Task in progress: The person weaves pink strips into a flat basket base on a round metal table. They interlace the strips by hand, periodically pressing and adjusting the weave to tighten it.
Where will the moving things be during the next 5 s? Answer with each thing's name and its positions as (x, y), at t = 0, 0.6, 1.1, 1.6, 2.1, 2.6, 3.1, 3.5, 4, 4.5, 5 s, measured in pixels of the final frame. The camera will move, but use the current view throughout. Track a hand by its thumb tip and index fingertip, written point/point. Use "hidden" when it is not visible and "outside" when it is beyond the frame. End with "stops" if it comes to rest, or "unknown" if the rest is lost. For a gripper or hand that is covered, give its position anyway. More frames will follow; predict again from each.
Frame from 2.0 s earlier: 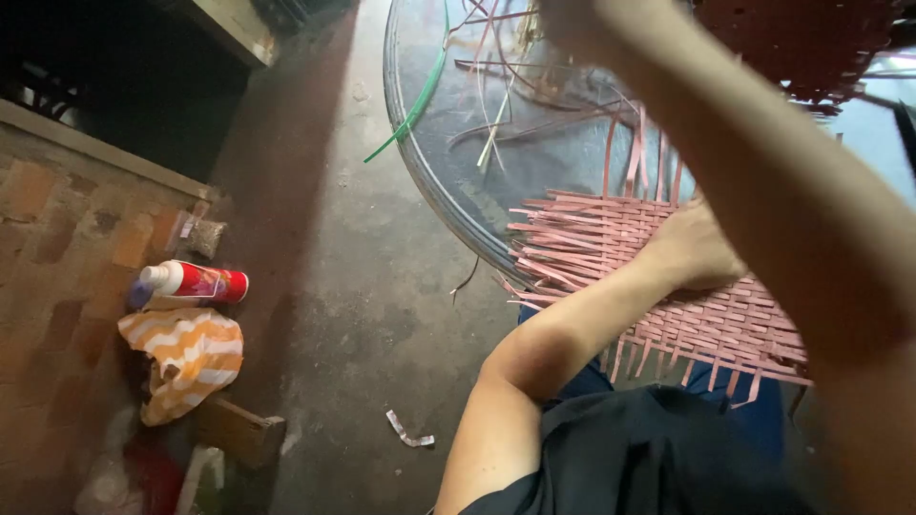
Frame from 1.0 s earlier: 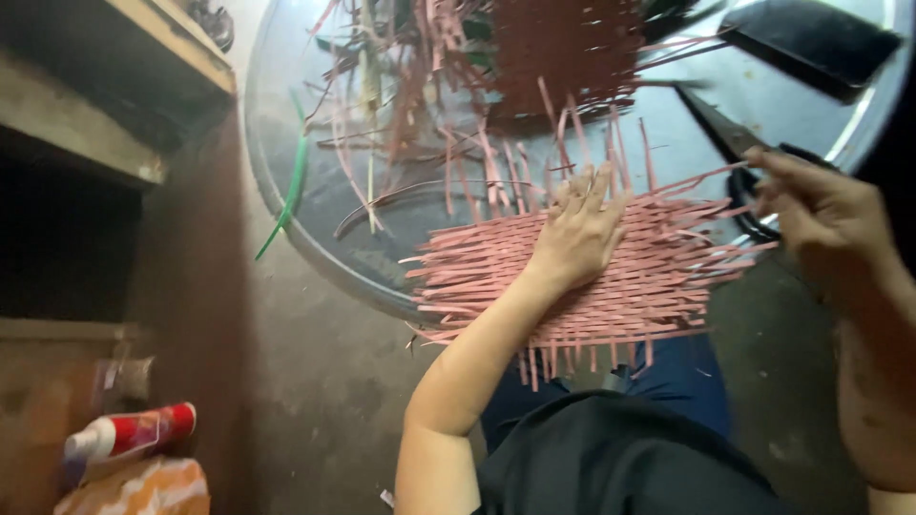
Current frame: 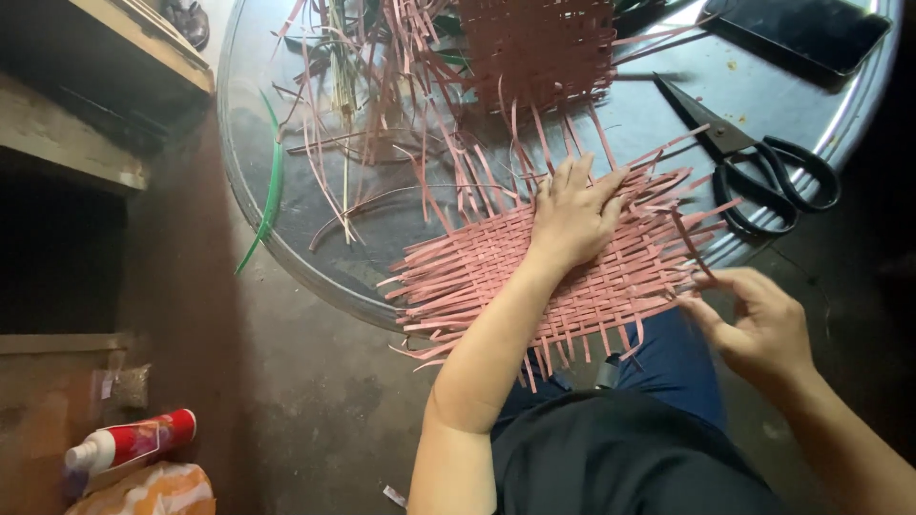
long pink weaving strip: (707, 272) (735, 317) (713, 328) (712, 327) (706, 298) (691, 305) (684, 292) (704, 333) (704, 322) (692, 306) (693, 301)
left hand: (622, 197)/(626, 170) (658, 225)/(625, 166) (645, 203)/(626, 166) (641, 201)/(627, 172) (631, 206)/(623, 172) (628, 206)/(620, 174) (624, 206)/(615, 173) (620, 197)/(609, 167) (614, 259)/(614, 240) (572, 329)/(584, 295) (564, 323)/(579, 297)
right hand: (678, 306)/(690, 282) (684, 330)/(682, 308) (666, 326)/(662, 304) (663, 323)/(654, 310) (696, 309)/(711, 281) (620, 303)/(639, 256) (619, 301)/(627, 257) (656, 337)/(638, 319) (647, 314)/(641, 306) (653, 304)/(628, 290) (645, 304)/(630, 286)

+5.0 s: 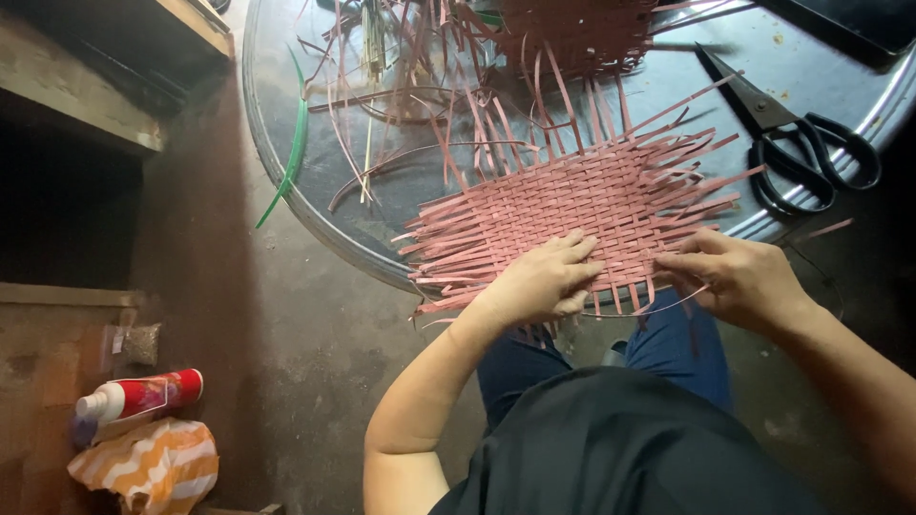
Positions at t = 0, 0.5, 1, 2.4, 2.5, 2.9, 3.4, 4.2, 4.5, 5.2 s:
long pink weaving strip: (719, 278) (719, 271) (733, 275) (750, 117) (757, 117) (758, 99) (785, 90) (752, 90) (739, 99) (728, 81)
left hand: (583, 294)/(601, 269) (635, 210)/(639, 181) (659, 205)/(661, 157) (633, 156)/(626, 141) (638, 153)/(621, 131) (647, 147)/(623, 138) (609, 124)/(605, 130) (606, 127)/(599, 115) (602, 128)/(598, 112) (605, 131)/(591, 133)
right hand: (668, 280)/(654, 260) (681, 277)/(656, 257) (678, 291)/(669, 250) (655, 86)/(657, 80) (665, 86)/(661, 79) (713, 80)/(709, 91) (711, 94)/(694, 98) (637, 95)/(647, 98) (602, 89)/(626, 99) (634, 85)/(641, 93)

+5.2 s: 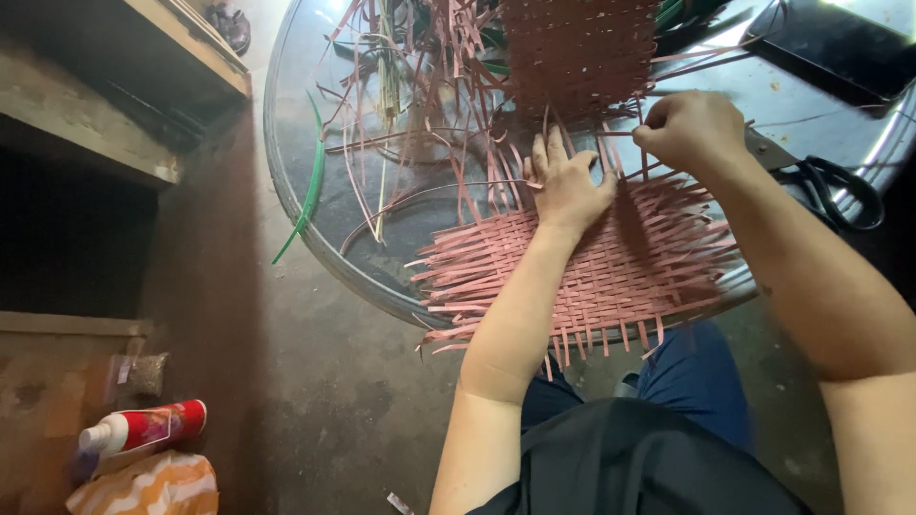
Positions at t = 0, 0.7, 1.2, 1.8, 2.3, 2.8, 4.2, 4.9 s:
pink woven basket base: (577, 267) (577, 267) (577, 267) (577, 267) (578, 266) (572, 267) (581, 286) (578, 285)
long pink weaving strip: (730, 126) (745, 109) (738, 109) (727, 119) (704, 112) (693, 131) (671, 169) (673, 167)
left hand: (614, 172)/(600, 173) (590, 171)/(596, 159) (594, 169)/(595, 156) (590, 164)/(581, 134) (580, 150)/(582, 160) (567, 154)/(563, 166) (543, 184)/(551, 176) (523, 121)/(520, 95)
right hand: (640, 130)/(647, 136) (638, 130)/(661, 136) (629, 135)/(642, 138) (629, 140)/(634, 145) (640, 121)/(646, 120) (603, 163)/(593, 145) (587, 204)/(580, 200) (581, 208)/(578, 203)

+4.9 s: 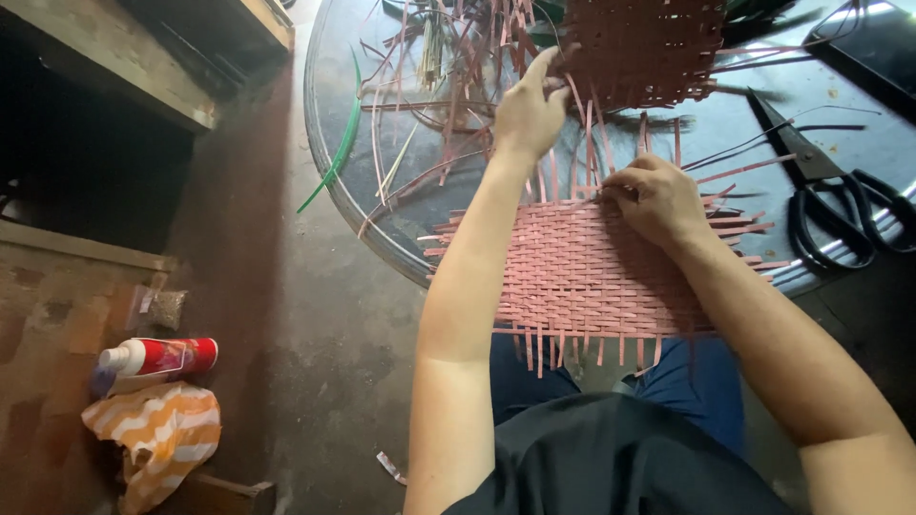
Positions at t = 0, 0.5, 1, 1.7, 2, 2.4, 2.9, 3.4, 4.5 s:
long pink weaving strip: (708, 157) (704, 159) (702, 158) (702, 159) (704, 157) (702, 157) (709, 160) (709, 169) (692, 175)
left hand: (561, 92)/(562, 64) (596, 166)/(603, 169) (579, 159)/(580, 163) (592, 166)/(588, 168) (608, 156)/(602, 151) (609, 161)/(604, 157) (593, 183)/(592, 177) (584, 169)/(591, 157) (559, 200)/(565, 199)
right hand: (608, 189)/(605, 184) (612, 187)/(609, 181) (611, 189)/(610, 182) (616, 187)/(609, 182) (617, 187)/(610, 179) (613, 188)/(611, 181) (615, 180)/(614, 174) (609, 187)/(611, 180) (620, 167)/(612, 159)

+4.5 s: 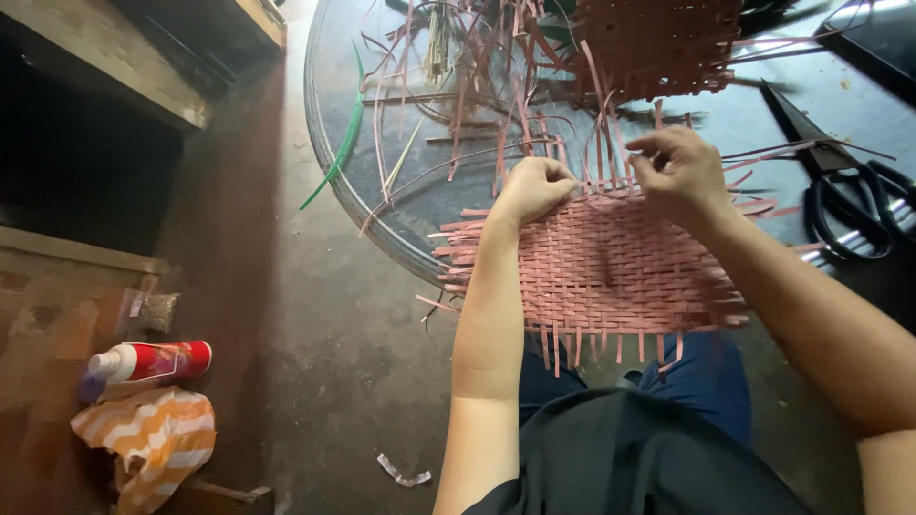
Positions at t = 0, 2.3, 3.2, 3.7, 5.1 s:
long pink weaving strip: (708, 164) (668, 167) (695, 171) (698, 167) (690, 169)
left hand: (572, 191)/(578, 191) (568, 185)/(571, 187) (566, 187)/(571, 186) (570, 182)/(573, 183) (570, 164)/(567, 158)

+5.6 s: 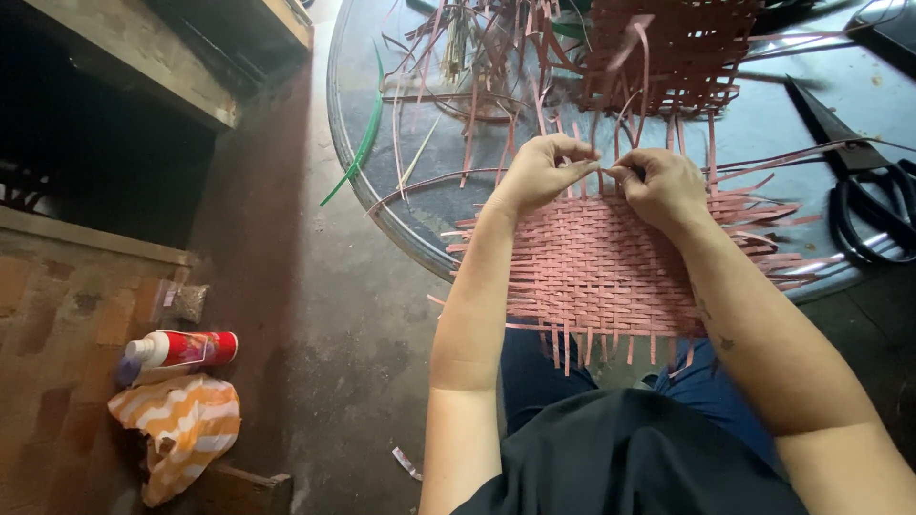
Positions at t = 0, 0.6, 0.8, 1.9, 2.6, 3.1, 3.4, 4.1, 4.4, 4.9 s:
curved dark pink strip: (461, 173) (461, 173) (461, 173) (473, 167) (478, 141) hidden hidden hidden hidden hidden
left hand: (597, 167)/(600, 156) (583, 180)/(578, 186) (575, 184)/(575, 189) (481, 181)/(483, 163) (496, 140)/(494, 138) outside (500, 21)/(512, 10) (523, 82)/(519, 94) (563, 141)/(560, 148) (577, 137)/(562, 136)
right hand: (616, 172)/(615, 167) (617, 170)/(616, 162) (619, 167)/(616, 160) (586, 180)/(585, 171) (589, 177)/(586, 170) (588, 175)/(587, 174) (584, 174)/(588, 172) (588, 175)/(586, 172) stops

